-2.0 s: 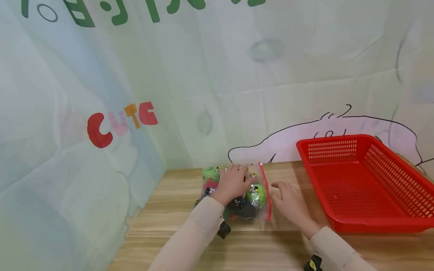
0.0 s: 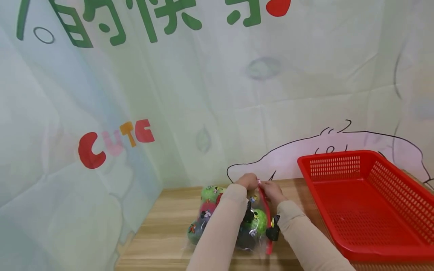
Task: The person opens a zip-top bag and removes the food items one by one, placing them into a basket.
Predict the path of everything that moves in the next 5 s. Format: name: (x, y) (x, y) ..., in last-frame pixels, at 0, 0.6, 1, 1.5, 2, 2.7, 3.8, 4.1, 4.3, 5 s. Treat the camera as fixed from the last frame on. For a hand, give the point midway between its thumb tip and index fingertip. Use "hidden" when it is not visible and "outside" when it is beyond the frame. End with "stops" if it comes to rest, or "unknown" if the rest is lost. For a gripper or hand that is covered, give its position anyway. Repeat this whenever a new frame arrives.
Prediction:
right hand: (251, 184) (248, 182) (250, 185) (253, 195) (255, 202) (258, 212) (257, 228) (258, 242) (257, 251) (259, 254)

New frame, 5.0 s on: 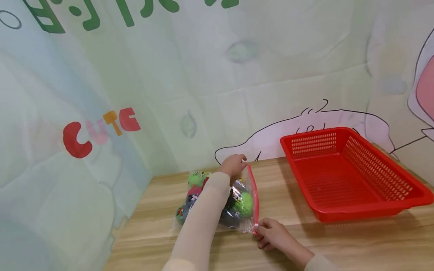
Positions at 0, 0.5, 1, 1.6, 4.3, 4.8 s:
bumpy green gourd: (244, 204) (244, 204) (244, 204) (244, 204) (326, 198) (326, 198)
left hand: (239, 162) (253, 195) (246, 191) (244, 188) stops
right hand: (245, 228) (248, 227) (252, 220) (244, 193) (307, 197) unknown

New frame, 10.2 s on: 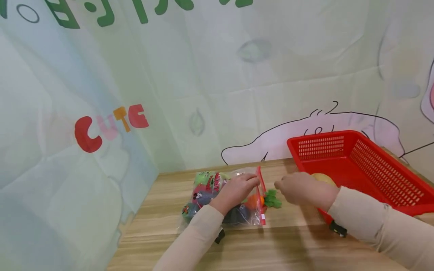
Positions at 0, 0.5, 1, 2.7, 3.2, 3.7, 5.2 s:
orange carrot with green leaves: (251, 202) (250, 202) (249, 201) hidden (377, 202) stops

